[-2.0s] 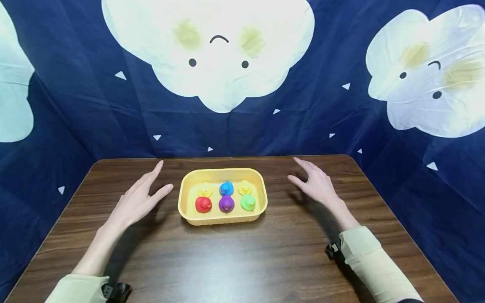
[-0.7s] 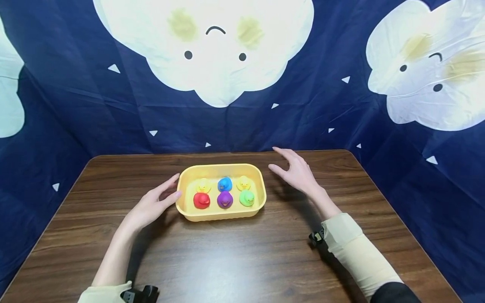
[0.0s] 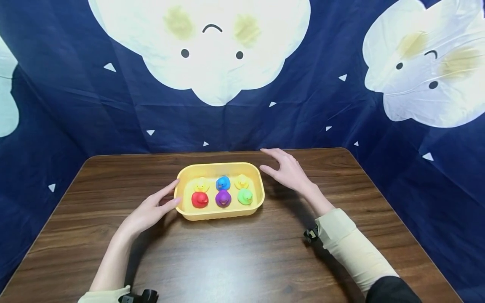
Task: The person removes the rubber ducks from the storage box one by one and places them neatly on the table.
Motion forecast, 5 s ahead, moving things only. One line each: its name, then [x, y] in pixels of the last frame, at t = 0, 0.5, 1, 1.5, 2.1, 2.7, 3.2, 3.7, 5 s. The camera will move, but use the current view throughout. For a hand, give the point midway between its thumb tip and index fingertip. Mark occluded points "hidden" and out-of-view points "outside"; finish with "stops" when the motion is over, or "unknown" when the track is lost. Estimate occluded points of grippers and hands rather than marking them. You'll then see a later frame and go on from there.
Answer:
yellow rubber duck: [241, 182] [241, 182] [241, 182] [241, 182] [241, 182] [241, 182] [241, 182] [242, 181] [251, 168]
right hand: [254, 158] [247, 163] [241, 167] [236, 172] [233, 180] [233, 183] [233, 183] [234, 180] [244, 166]

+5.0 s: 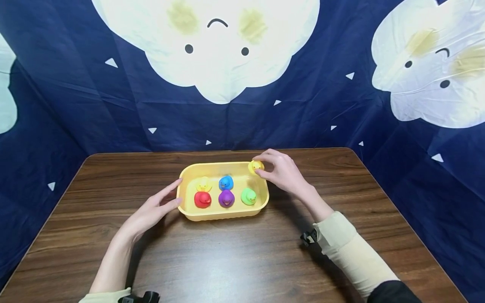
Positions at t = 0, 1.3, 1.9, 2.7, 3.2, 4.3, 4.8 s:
yellow rubber duck: [256, 167] [276, 168] [280, 172] stops
right hand: [248, 166] [270, 166] [274, 171] [273, 176] [272, 176] [274, 160] [268, 159]

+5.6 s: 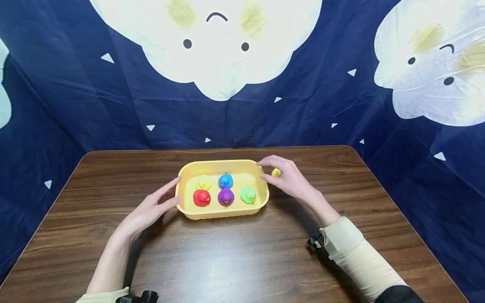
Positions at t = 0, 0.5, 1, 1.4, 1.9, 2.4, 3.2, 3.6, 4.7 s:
green rubber duck: [249, 195] [249, 195] [249, 195] [249, 195] [249, 195] [248, 195] [247, 193] [247, 188] [259, 175]
right hand: [253, 171] [247, 179] [242, 186] [240, 193] [241, 197] [241, 197] [240, 195] [240, 188] [252, 176]

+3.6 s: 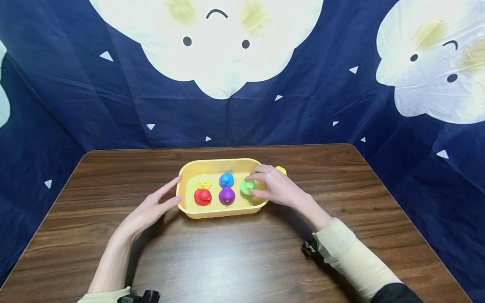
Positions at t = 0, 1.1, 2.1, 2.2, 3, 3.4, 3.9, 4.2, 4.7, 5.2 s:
green rubber duck: [248, 187] [260, 174] [287, 165] [289, 165] [297, 167] [296, 170] stops
right hand: [241, 187] [253, 175] [281, 164] [284, 164] [291, 166] [291, 169] [290, 172] [290, 172] [289, 172] [294, 161]

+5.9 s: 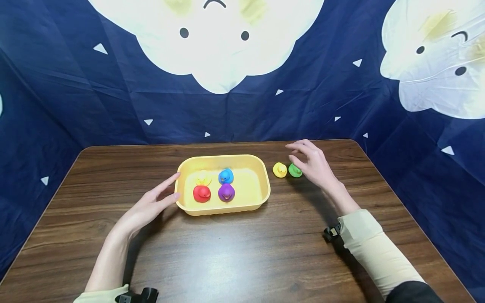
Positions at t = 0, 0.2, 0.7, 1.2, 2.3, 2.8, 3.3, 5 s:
right hand: [283, 152] [276, 151] [259, 153] [241, 157] [222, 170] [217, 179] [217, 184] [216, 196]

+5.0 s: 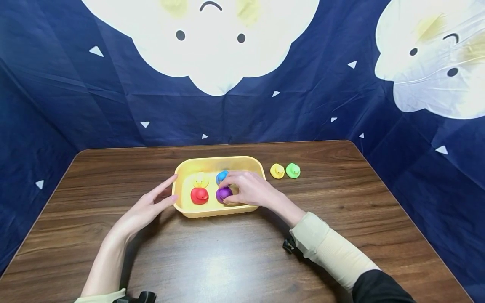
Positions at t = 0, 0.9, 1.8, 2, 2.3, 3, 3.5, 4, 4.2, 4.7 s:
purple rubber duck: [224, 194] [224, 194] [226, 192] [226, 192] [226, 192] [229, 186] [235, 182] [242, 178] [246, 176] [257, 171]
right hand: [214, 197] [215, 197] [215, 193] [215, 193] [216, 192] [219, 187] [225, 183] [233, 179] [238, 177] [250, 172]

